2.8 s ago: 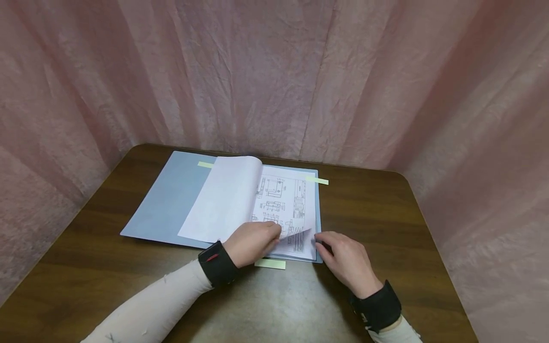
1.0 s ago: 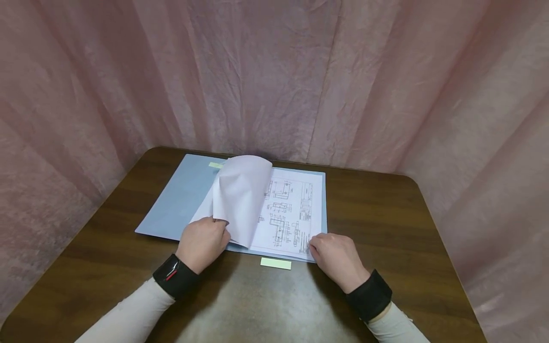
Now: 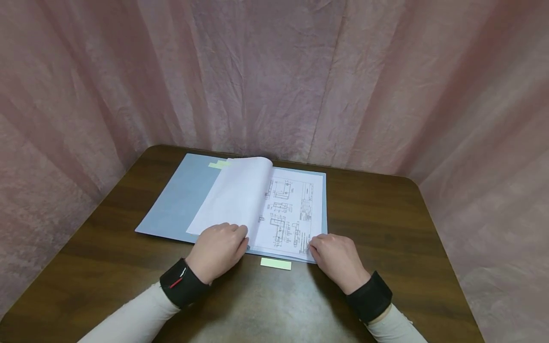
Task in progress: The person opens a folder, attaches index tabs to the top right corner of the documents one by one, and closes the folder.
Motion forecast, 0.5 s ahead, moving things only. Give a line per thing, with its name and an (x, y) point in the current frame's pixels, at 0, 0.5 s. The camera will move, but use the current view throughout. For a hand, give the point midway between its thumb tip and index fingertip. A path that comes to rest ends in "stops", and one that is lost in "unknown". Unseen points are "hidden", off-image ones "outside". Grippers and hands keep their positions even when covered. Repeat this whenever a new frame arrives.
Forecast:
left hand: (241, 241) (270, 228)

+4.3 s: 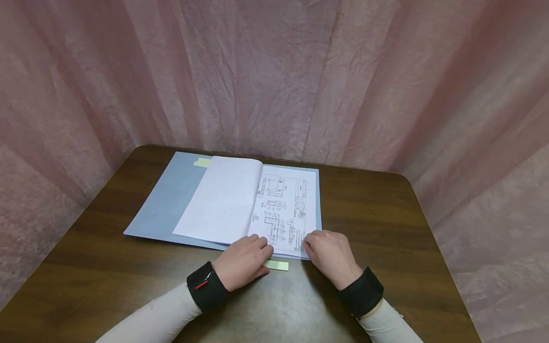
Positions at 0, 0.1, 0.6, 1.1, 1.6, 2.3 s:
pad of green index tabs: (274, 265) (274, 265) (274, 262) (279, 244) (287, 226) (288, 226)
left hand: (266, 264) (266, 264) (266, 262) (270, 246) (277, 228) (278, 227)
right hand: (304, 246) (303, 246) (304, 246) (302, 246) (301, 239) (291, 228)

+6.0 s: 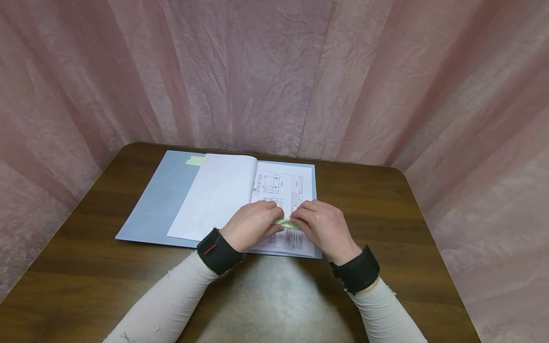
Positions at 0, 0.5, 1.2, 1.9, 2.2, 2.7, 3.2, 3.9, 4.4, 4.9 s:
pad of green index tabs: (287, 224) (288, 228) (285, 227) (278, 244) (277, 257) (277, 260) stops
light green index tab: hidden (289, 223) (288, 216) (292, 212) (292, 211) (292, 212) (293, 211) (293, 212) (302, 206) (310, 189)
left hand: (279, 227) (279, 229) (275, 228) (268, 246) (267, 258) (269, 261) (268, 262) (268, 237) stops
right hand: (288, 221) (289, 220) (291, 215) (296, 213) (297, 213) (298, 213) (297, 213) (298, 214) (306, 208) (311, 189)

